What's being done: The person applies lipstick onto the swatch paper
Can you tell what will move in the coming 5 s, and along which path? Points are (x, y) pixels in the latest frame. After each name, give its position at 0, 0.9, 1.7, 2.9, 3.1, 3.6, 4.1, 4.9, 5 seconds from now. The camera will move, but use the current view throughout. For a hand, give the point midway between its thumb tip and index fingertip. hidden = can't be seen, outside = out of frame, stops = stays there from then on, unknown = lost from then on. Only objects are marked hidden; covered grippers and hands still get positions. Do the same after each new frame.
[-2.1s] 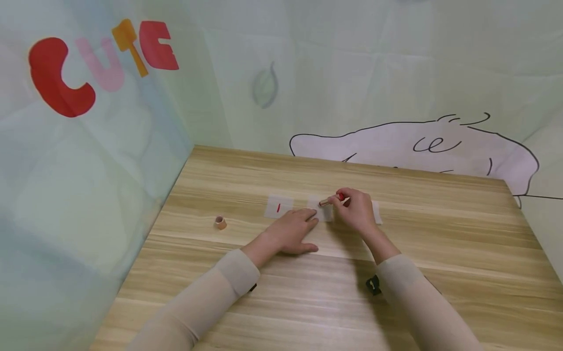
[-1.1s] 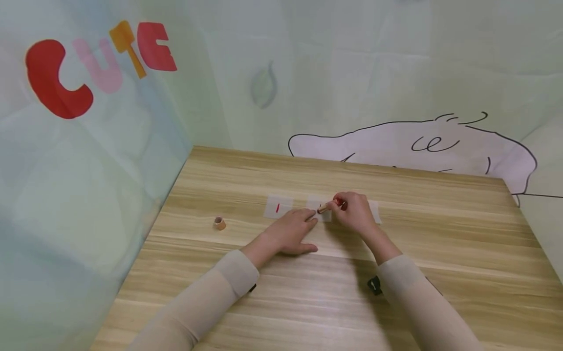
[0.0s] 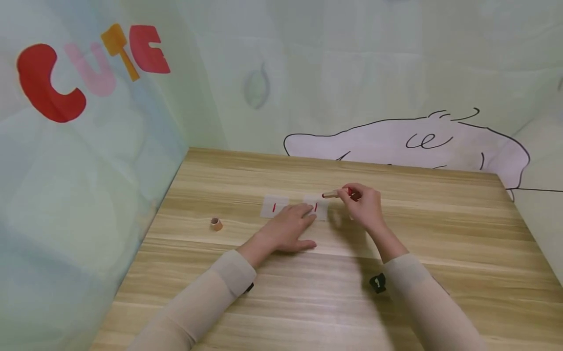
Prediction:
rose-gold tube of red lipstick: (338, 193) (357, 193) (369, 195) (372, 202) (372, 203) (372, 203) (373, 209) (378, 203) (378, 203)
left hand: (305, 228) (324, 228) (343, 230) (346, 232) unknown
right hand: (329, 192) (348, 191) (361, 193) (362, 199) (362, 200) (362, 202) (361, 207) (368, 199) (368, 199)

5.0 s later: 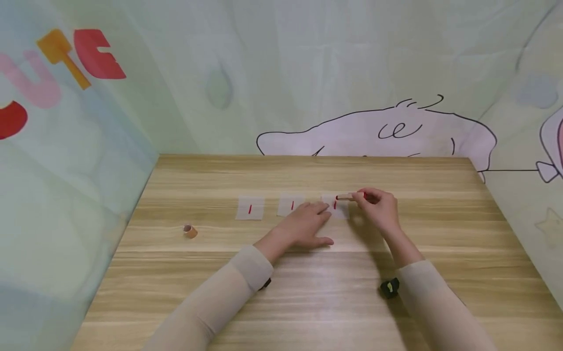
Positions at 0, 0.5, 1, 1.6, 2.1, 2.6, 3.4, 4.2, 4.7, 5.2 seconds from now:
rose-gold tube of red lipstick: (352, 197) (347, 194) (345, 194) (336, 194) (325, 197) (306, 205) (297, 208) stops
left hand: (320, 226) (309, 215) (297, 213) (277, 214) (266, 214) (263, 214) (278, 210) (280, 214) stops
right hand: (342, 193) (339, 191) (337, 191) (328, 191) (317, 193) (300, 200) (290, 204) (287, 210) stops

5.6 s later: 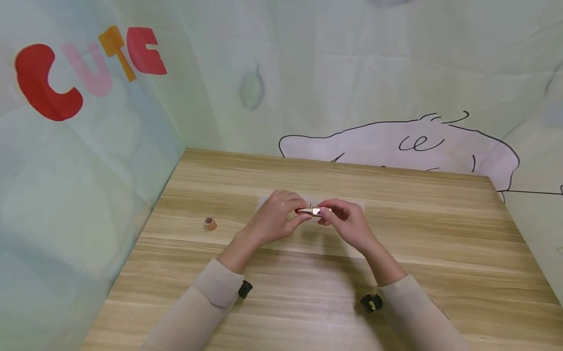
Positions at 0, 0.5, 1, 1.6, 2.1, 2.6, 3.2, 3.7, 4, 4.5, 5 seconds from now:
rose-gold lipstick cap: (210, 223) (210, 223) (210, 223) (210, 223) (210, 223) (210, 223) (210, 223) (210, 222) (222, 217) (235, 203) (258, 201)
left hand: (299, 214) (297, 215) (296, 216) (295, 215) (269, 212) (235, 208) (204, 216) (207, 222) (219, 217) (232, 205) (254, 204)

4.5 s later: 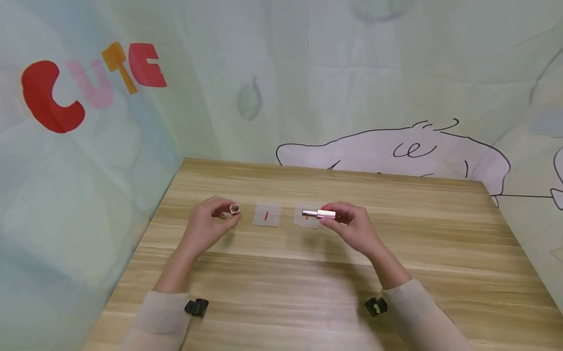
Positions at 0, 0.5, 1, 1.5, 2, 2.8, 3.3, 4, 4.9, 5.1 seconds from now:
rose-gold tube of red lipstick: (319, 214) (318, 212) (315, 215) (312, 218) (312, 221) (321, 220) (333, 220) (348, 220) (363, 220) (366, 220)
rose-gold lipstick cap: (232, 210) (255, 207) (278, 216) (287, 219) (295, 221) (310, 214) (335, 210) (351, 209) (366, 212) (369, 211)
left hand: (230, 212) (251, 210) (275, 219) (283, 222) (290, 224) (307, 219) (326, 214) (341, 213) (355, 214) (359, 213)
right hand: (309, 215) (308, 215) (305, 217) (300, 221) (298, 222) (305, 222) (318, 222) (332, 221) (348, 220) (351, 219)

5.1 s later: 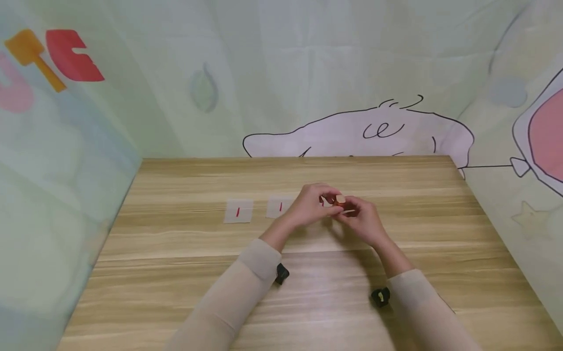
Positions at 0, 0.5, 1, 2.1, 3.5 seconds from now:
rose-gold tube of red lipstick: (339, 209) (346, 207) (350, 206) (350, 207) (343, 213)
rose-gold lipstick cap: (340, 200) (348, 199) (352, 198) (352, 200) (350, 203)
left hand: (331, 202) (338, 201) (342, 202) (326, 200) (278, 197)
right hand: (324, 209) (331, 207) (335, 207) (334, 203) (326, 192)

